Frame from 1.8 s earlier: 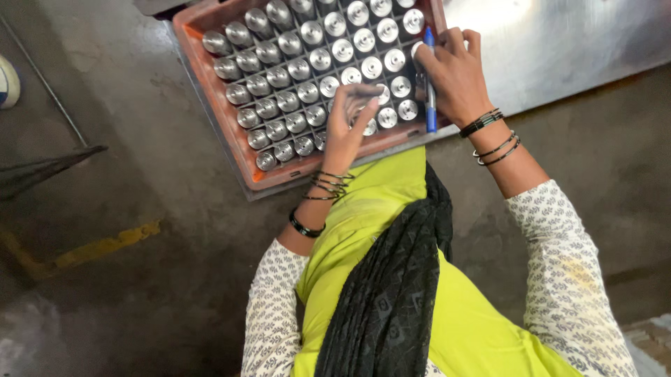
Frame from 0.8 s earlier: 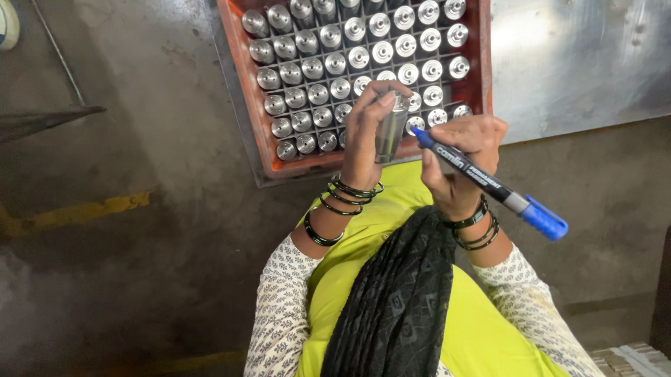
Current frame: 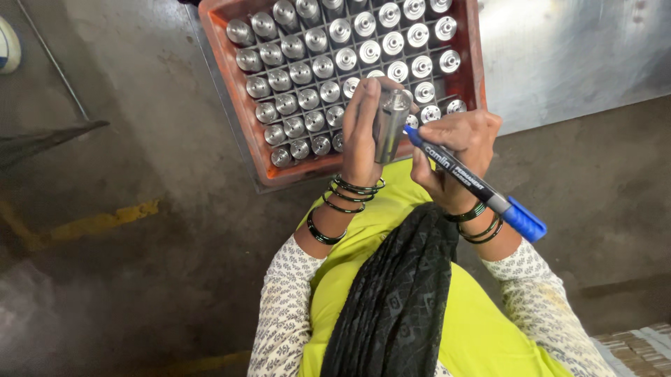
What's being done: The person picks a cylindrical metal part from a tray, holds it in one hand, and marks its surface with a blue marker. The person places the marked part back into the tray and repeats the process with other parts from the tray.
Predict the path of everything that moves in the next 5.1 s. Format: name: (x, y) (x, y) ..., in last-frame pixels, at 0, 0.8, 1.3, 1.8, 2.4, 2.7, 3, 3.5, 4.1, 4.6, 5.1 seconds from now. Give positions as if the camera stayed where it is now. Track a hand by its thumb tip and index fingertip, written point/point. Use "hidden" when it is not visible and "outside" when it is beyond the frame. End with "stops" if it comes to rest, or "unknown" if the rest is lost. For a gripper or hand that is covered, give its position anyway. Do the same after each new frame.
blue permanent marker: (474, 182) (578, 183) (565, 179) (559, 160) (496, 187) (483, 199) (467, 211) (474, 219) (489, 135) (475, 118) (455, 126)
steel cylindrical part: (391, 126) (449, 80) stops
steel cylindrical part: (455, 108) (455, 108) (455, 108) (463, 109) (386, 129) (396, 135) (397, 140) (404, 143) (440, 138) (460, 107) (449, 110)
steel cylindrical part: (430, 115) (430, 115) (430, 115) (430, 115) (430, 115) (430, 115) (430, 115) (430, 115) (426, 116) (423, 116) (388, 121)
left hand: (366, 87)/(395, 92) (433, 91)/(447, 69) (432, 119)/(457, 93) (463, 120)/(478, 87) (365, 102)/(394, 99) (394, 113)/(393, 103) (402, 124)/(399, 113) (397, 109)/(403, 105) (442, 110)/(422, 71) (418, 116)/(436, 99) (380, 80)/(400, 81)
right hand: (416, 151)/(426, 140) (537, 137)/(551, 134) (522, 138)/(536, 135) (513, 123)/(531, 114) (433, 161)/(452, 152) (425, 170)/(439, 160) (418, 172)/(429, 165) (422, 177)/(435, 169) (448, 129)/(481, 110) (447, 115)/(471, 103) (445, 122)/(455, 104)

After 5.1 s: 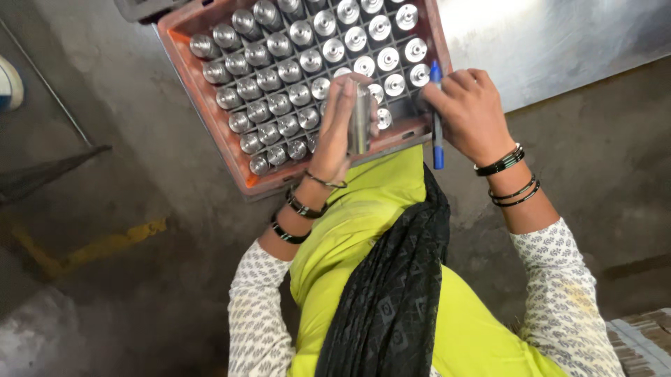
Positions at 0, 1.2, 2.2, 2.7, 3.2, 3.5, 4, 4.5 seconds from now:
blue permanent marker: (436, 115) (450, 216) (550, 129) (535, 122) (526, 114) (512, 125) (459, 187) (446, 201)
steel cylindrical part: (360, 118) (367, 146) (422, 116) (404, 109) stops
steel cylindrical part: (382, 118) hidden hidden hidden (384, 119) (362, 122) (363, 137) (363, 143)
left hand: (347, 78)/(370, 76) (357, 115)/(374, 114) (425, 133)/(424, 105) (391, 132)/(402, 103) (382, 140)/(378, 114) (355, 77)/(371, 73) (360, 110)/(372, 106) (351, 108)/(369, 109)
right hand: (426, 112)/(433, 94) (392, 178)/(401, 169) (493, 99)/(510, 92) (483, 96)/(495, 90) (473, 95)/(485, 88) (454, 111)/(468, 104) (399, 156)/(409, 145) (392, 162)/(400, 154)

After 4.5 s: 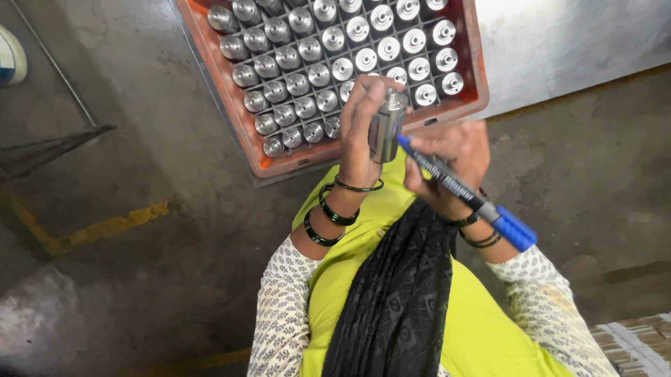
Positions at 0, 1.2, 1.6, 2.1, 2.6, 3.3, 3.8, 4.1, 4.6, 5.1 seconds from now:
blue permanent marker: (465, 192) (551, 103) (520, 71) (514, 67) (510, 68) (450, 157) (451, 155) (444, 170) (492, 143) (516, 68)
steel cylindrical part: (387, 126) (400, 107) stops
steel cylindrical part: hidden hidden hidden (375, 111) (378, 108) (354, 119) (361, 125) (361, 122) (368, 125) (380, 113)
left hand: (372, 90)/(390, 93) (391, 124)/(391, 95) (384, 124)/(386, 95) (371, 120)/(380, 93) (373, 147)/(346, 115) (336, 91)/(366, 84) (340, 93)/(368, 90) (336, 87)/(364, 90) (344, 88)/(372, 93) (389, 126)/(381, 104)
right hand: (410, 150)/(421, 141) (496, 77)/(509, 69) (469, 41)/(482, 36) (467, 36)/(480, 31) (463, 42)/(475, 38) (398, 137)/(409, 124) (392, 136)/(405, 127) (387, 151)/(397, 142) (423, 124)/(438, 114) (469, 46)/(482, 45)

